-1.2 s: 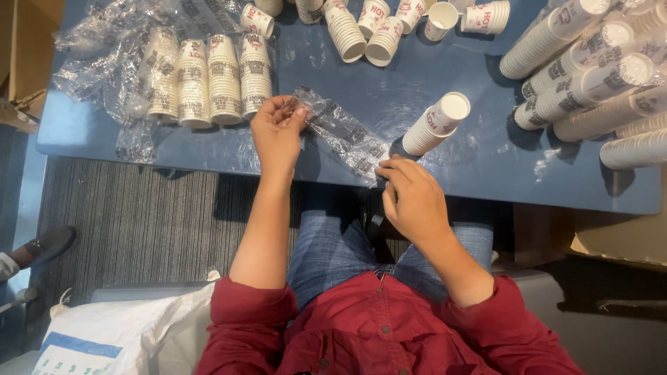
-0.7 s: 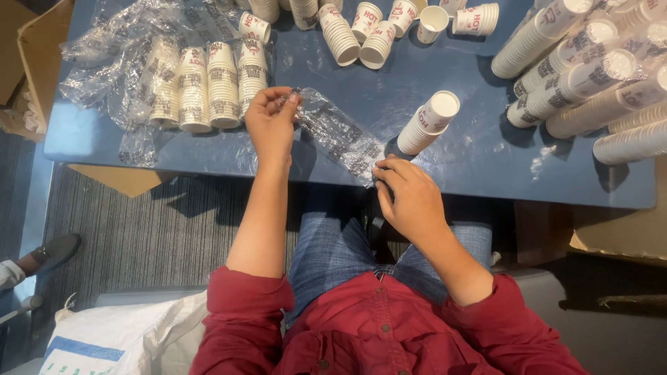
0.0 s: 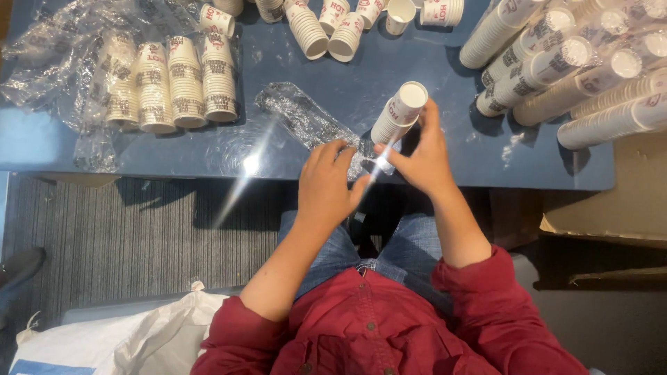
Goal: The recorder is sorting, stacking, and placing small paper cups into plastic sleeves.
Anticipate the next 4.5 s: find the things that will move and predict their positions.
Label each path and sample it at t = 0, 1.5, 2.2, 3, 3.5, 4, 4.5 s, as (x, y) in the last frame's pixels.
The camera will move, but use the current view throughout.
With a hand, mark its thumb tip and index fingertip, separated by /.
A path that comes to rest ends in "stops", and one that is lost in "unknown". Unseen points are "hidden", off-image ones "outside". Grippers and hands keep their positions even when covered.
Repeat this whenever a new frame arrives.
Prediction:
stack of white paper cups: (398, 116) (410, 167) (389, 194) (380, 191) (378, 190) (381, 199) (375, 195)
clear printed plastic sleeve: (310, 123) (318, 123) (317, 118) (323, 128) (340, 140) (353, 164) (353, 168)
left hand: (366, 174)/(353, 150) (348, 158)/(345, 157) (354, 178)/(367, 166) (332, 161)/(303, 139) (383, 196)/(378, 169) (389, 213)/(391, 186) (398, 228)/(399, 202)
right hand: (376, 146)/(411, 96) (401, 207)/(407, 162) (397, 229)/(396, 171) (385, 225)/(388, 175) (384, 231)/(404, 166) (387, 222)/(408, 169) (384, 220)/(395, 192)

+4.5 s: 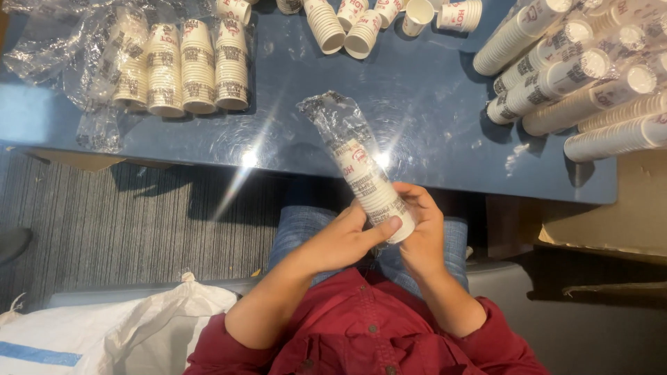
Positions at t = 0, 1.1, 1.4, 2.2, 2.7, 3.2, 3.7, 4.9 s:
stack of white paper cups: (373, 191) (377, 185) (373, 191) (349, 138) (365, 163) (377, 168) (328, 145) (159, 61)
clear printed plastic sleeve: (354, 161) (370, 172) (369, 184) (355, 148) (365, 163) (377, 168) (328, 145) (159, 61)
left hand: (396, 223)/(397, 198) (397, 220)/(377, 176) (375, 178)/(375, 144) (373, 171)/(376, 156) (386, 193)/(388, 179) (384, 197)/(369, 160) (316, 197)/(319, 185) (177, 112)/(159, 81)
right hand: (381, 215)/(394, 188) (388, 215)/(401, 183) (383, 213)/(395, 200) (415, 213)/(421, 205) (395, 190)/(426, 188) (392, 189)/(398, 168) (338, 207)/(343, 185) (180, 115)/(165, 73)

